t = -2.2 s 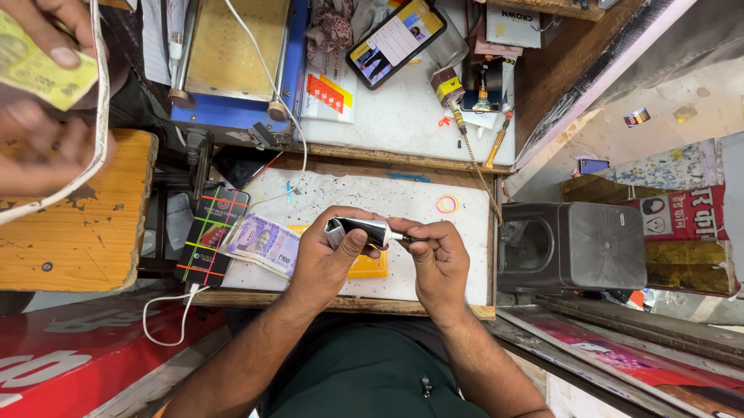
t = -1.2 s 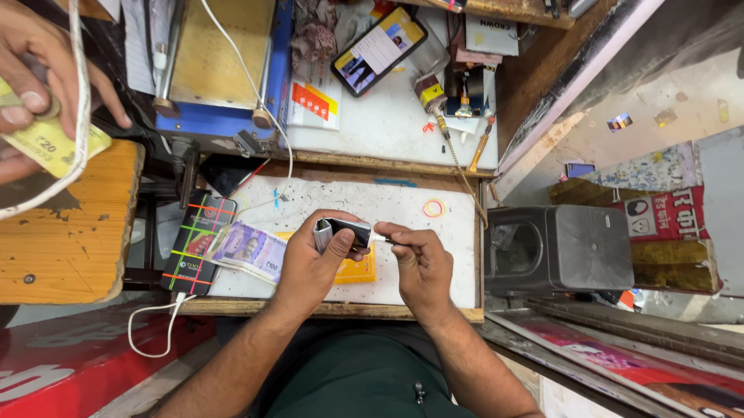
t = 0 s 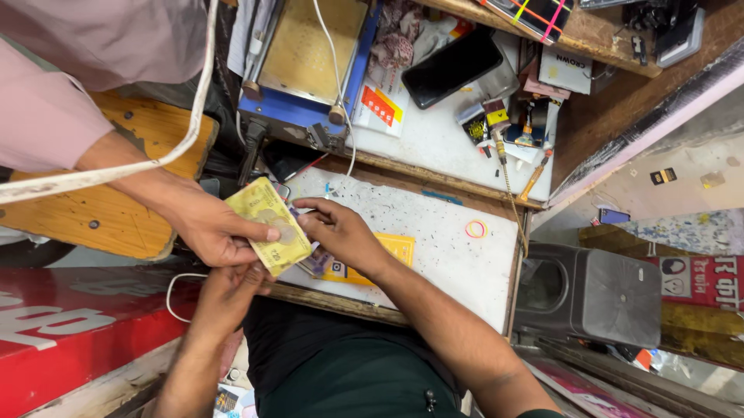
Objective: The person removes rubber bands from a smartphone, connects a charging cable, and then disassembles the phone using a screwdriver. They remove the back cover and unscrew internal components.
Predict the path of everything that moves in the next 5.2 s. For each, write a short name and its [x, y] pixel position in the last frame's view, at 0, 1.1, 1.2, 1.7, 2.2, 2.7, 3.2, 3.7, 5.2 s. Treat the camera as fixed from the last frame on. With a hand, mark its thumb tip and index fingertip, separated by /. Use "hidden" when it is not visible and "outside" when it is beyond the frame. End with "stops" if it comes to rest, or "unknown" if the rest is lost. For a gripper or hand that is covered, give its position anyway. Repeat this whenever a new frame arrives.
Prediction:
purple 100-rupee banknotes: [312, 258] [342, 255] [343, 252] [395, 216] [405, 260] hidden hidden hidden hidden
yellow 20-rupee banknote: [269, 226] [420, 225] [417, 223] [414, 224] [416, 251] [431, 269] [444, 338] hidden hidden
left hand: [266, 257]/[274, 244] [316, 244]/[312, 229] [328, 236]/[330, 226] [380, 208]/[384, 186] [400, 227]/[413, 215] [419, 261]/[414, 246] [438, 315]/[454, 309] [431, 354]/[441, 343] [455, 409]/[445, 400]
right hand: [304, 221]/[295, 208] [428, 232]/[414, 223] [427, 230]/[411, 221] [411, 238]/[401, 228] [413, 229]/[403, 236] [428, 246]/[418, 234] [434, 323]/[423, 302] [444, 379]/[438, 365] [416, 336]/[416, 319]

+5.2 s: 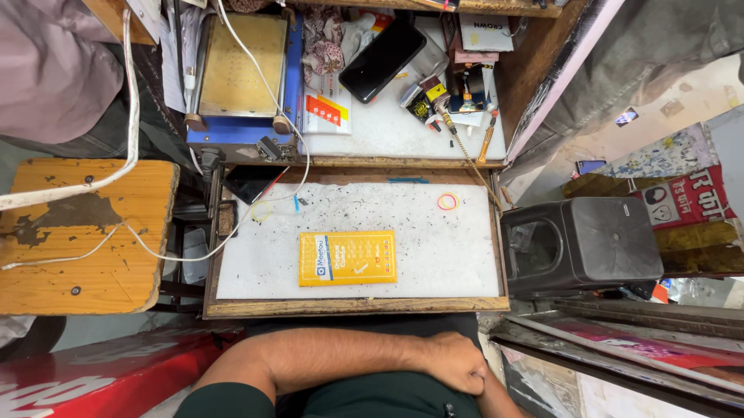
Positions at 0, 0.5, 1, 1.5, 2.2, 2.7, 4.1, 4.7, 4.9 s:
black smartphone wrapped in neon rubber bands: [418, 2] [418, 2] [418, 2] [418, 132] [418, 230] [429, 226] [428, 233] [418, 232] [404, 224]
left hand: [483, 389]/[473, 384] [402, 346]/[410, 340] [361, 199]/[360, 184] unknown
right hand: [428, 328]/[424, 311] [429, 348]/[425, 333] [463, 352]/[464, 336] [448, 302]/[451, 288] [436, 222]/[398, 215] [455, 221]/[405, 200] [463, 235]/[412, 204] [449, 239]/[424, 207] [433, 243]/[417, 216]

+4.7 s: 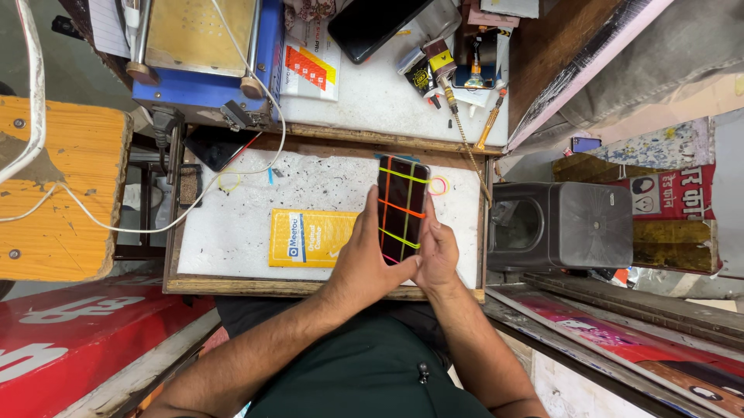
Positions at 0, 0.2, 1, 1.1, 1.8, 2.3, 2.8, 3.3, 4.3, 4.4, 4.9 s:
black smartphone wrapped in neon rubber bands: [401, 212] [387, 201] [395, 204] [394, 205] [396, 198] outside outside stops
phone display panel with flex cable: [475, 57] [475, 57] [475, 57] [475, 57] [475, 57] [475, 57] [475, 57] [475, 57] [477, 52] [480, 51] [440, 154]
left hand: [415, 262]/[367, 186] [398, 253]/[354, 180] [392, 254]/[361, 180] [391, 252]/[360, 179] [393, 241]/[362, 169] [385, 26]/outside outside [341, 199]/[340, 175] [322, 236]/[320, 218] [322, 234]/[320, 217] [371, 227]/[377, 210]
right hand: [433, 219]/[411, 180] [416, 220]/[403, 188] [418, 225]/[404, 194] [416, 224]/[404, 193] [410, 219]/[399, 190] [421, 236]/[409, 221] [452, 272]/[464, 254] [425, 283]/[428, 268] [458, 67]/[493, 27] [461, 63]/[498, 20] [453, 184]/[481, 152]

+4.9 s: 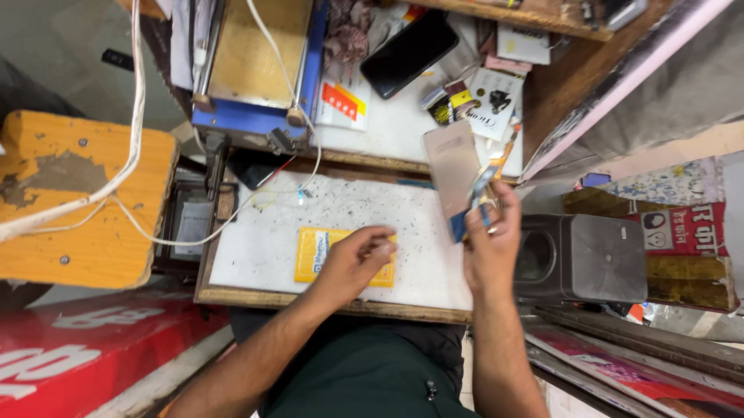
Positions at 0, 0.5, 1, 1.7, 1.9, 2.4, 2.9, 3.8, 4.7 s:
phone display panel with flex cable: [458, 182] [416, 227] [413, 225] [392, 246] [407, 238] [404, 244] [406, 251] [397, 264] [403, 262]
left hand: [389, 249]/[394, 233] [391, 243]/[386, 257] [384, 248]/[392, 247] [365, 219]/[369, 217] [379, 243]/[382, 240] [378, 245]/[383, 243] [378, 236]/[383, 239] [372, 224]/[379, 225] [392, 208]/[393, 233]
right hand: [468, 211]/[495, 182] [429, 234]/[413, 223] [424, 229]/[408, 219] [402, 251]/[391, 235] [415, 243]/[403, 229] [410, 244]/[396, 232] [411, 248]/[396, 233] [401, 261]/[390, 243] [408, 260]/[394, 248]

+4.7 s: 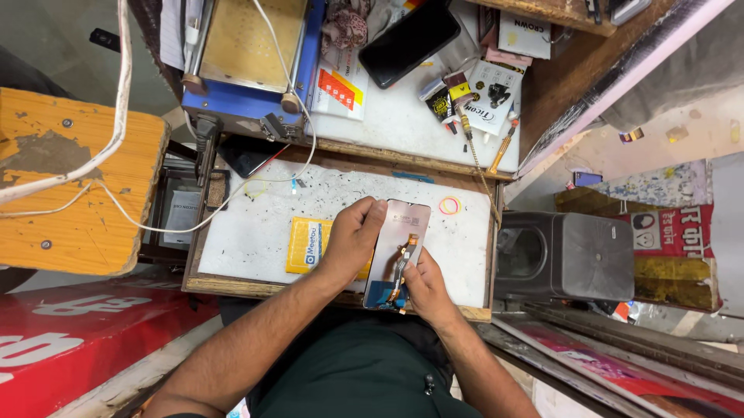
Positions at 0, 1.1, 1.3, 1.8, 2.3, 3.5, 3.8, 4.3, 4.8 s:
phone display panel with flex cable: [396, 255] [408, 256] [417, 255] [410, 247] [496, 115] [375, 207] [377, 209] [383, 216] [387, 228]
left hand: [386, 201]/[387, 226] [349, 213]/[348, 224] [329, 189]/[327, 210] [359, 212]/[361, 218] [313, 247]/[310, 257] [376, 250]/[364, 209] [375, 251]/[357, 199] [377, 257]/[362, 203] [380, 271]/[370, 219]
right hand: [401, 254]/[387, 242] [416, 259]/[404, 247] [425, 257]/[412, 245] [415, 250]/[403, 237] [503, 101]/[496, 87] [400, 237]/[392, 225] [399, 244]/[391, 229] [407, 232]/[402, 212] [421, 228]/[415, 210]

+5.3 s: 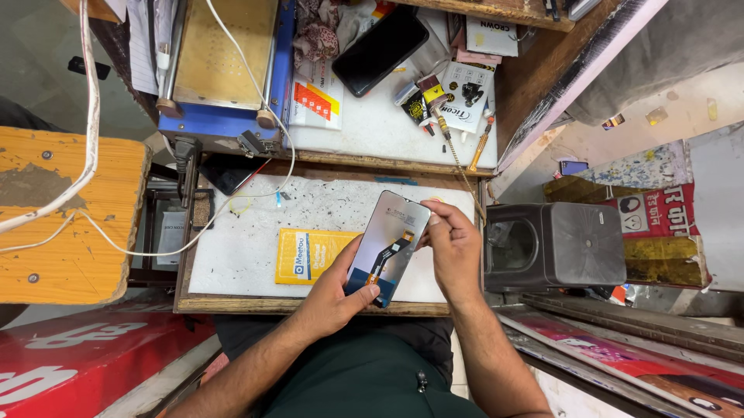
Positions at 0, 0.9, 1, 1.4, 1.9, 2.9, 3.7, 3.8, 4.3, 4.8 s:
phone display panel with flex cable: [387, 248] [378, 229] [370, 213] [371, 215] [369, 211] [357, 203] [365, 197] [381, 199] [394, 193] [400, 207]
left hand: [376, 288]/[367, 234] [373, 265]/[356, 217] [369, 256]/[350, 207] [372, 256]/[355, 207] [372, 253]/[352, 205] [362, 242]/[343, 199] [368, 231]/[357, 205] [371, 232]/[371, 213] [371, 247]/[377, 239] [362, 257]/[356, 256]
right hand: [431, 218]/[421, 206] [401, 236]/[391, 232] [393, 246]/[385, 236] [396, 239]/[387, 231] [395, 243]/[387, 229] [384, 266]/[378, 241] [393, 253]/[389, 242] [398, 242]/[392, 241] [406, 229]/[394, 227] [399, 235]/[397, 218]

